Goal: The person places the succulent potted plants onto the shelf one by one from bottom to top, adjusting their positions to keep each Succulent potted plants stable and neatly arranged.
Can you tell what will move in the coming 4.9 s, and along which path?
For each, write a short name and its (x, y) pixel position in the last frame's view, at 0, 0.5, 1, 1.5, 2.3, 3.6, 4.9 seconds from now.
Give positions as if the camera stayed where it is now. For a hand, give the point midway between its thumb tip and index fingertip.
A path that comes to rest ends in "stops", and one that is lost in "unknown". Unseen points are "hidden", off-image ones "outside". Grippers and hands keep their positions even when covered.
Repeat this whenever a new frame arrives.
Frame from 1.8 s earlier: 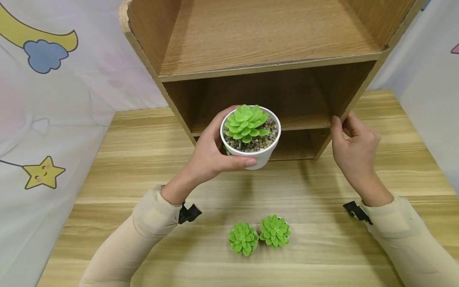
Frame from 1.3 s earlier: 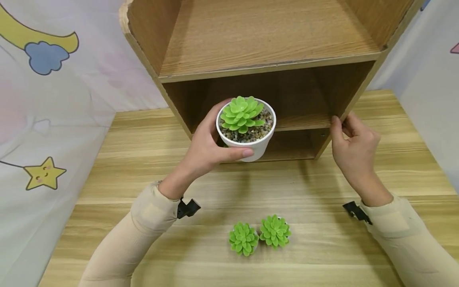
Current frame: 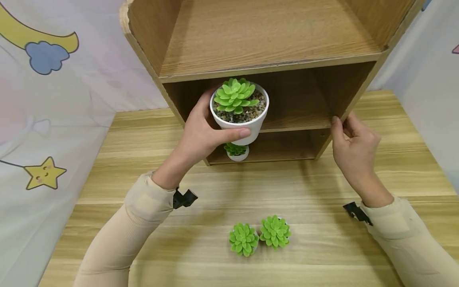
succulent in large white tapered pot: (240, 111) (236, 105) (235, 101) (233, 99) (230, 97) stops
left hand: (235, 109) (232, 102) (232, 98) (229, 95) (226, 90) stops

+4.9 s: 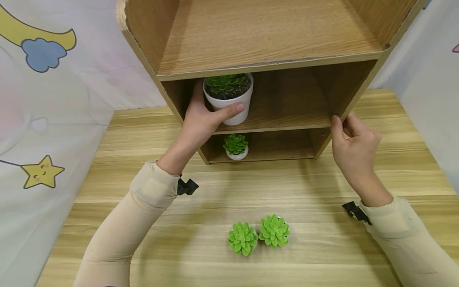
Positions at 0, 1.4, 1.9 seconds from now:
left hand: (222, 90) (215, 104) (216, 112)

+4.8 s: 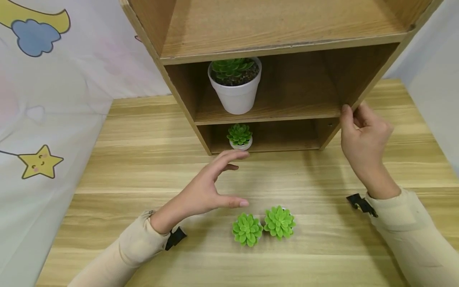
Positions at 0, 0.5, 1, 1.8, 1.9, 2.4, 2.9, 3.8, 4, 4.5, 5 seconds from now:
left hand: (245, 177) (244, 191) (244, 201) (240, 212) (240, 214) (240, 221) (241, 223) (245, 228) stops

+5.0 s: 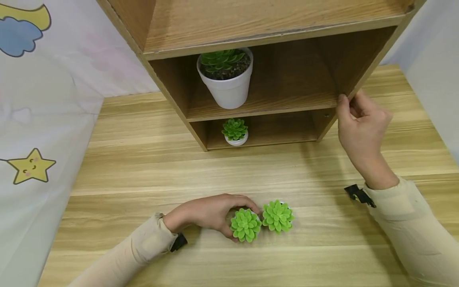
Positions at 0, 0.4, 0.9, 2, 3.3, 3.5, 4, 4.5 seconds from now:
succulent in small round white pot: (245, 225) (245, 225) (246, 226) (246, 225) (243, 219) (242, 216) (240, 207) (244, 200)
left hand: (245, 225) (245, 225) (245, 225) (245, 225) (240, 218) (239, 216) (238, 207) (241, 200)

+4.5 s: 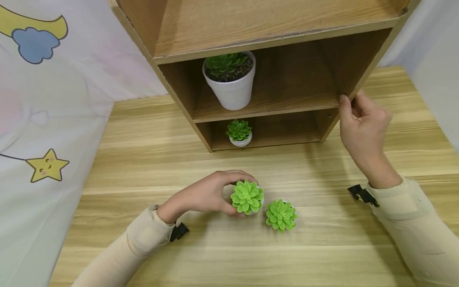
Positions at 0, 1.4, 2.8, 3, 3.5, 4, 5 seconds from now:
succulent in small round white pot: (247, 198) (254, 166) (267, 130) (268, 127) (271, 113) (282, 105) (289, 87)
left hand: (245, 199) (252, 168) (266, 134) (266, 130) (271, 118) (283, 109) (288, 92)

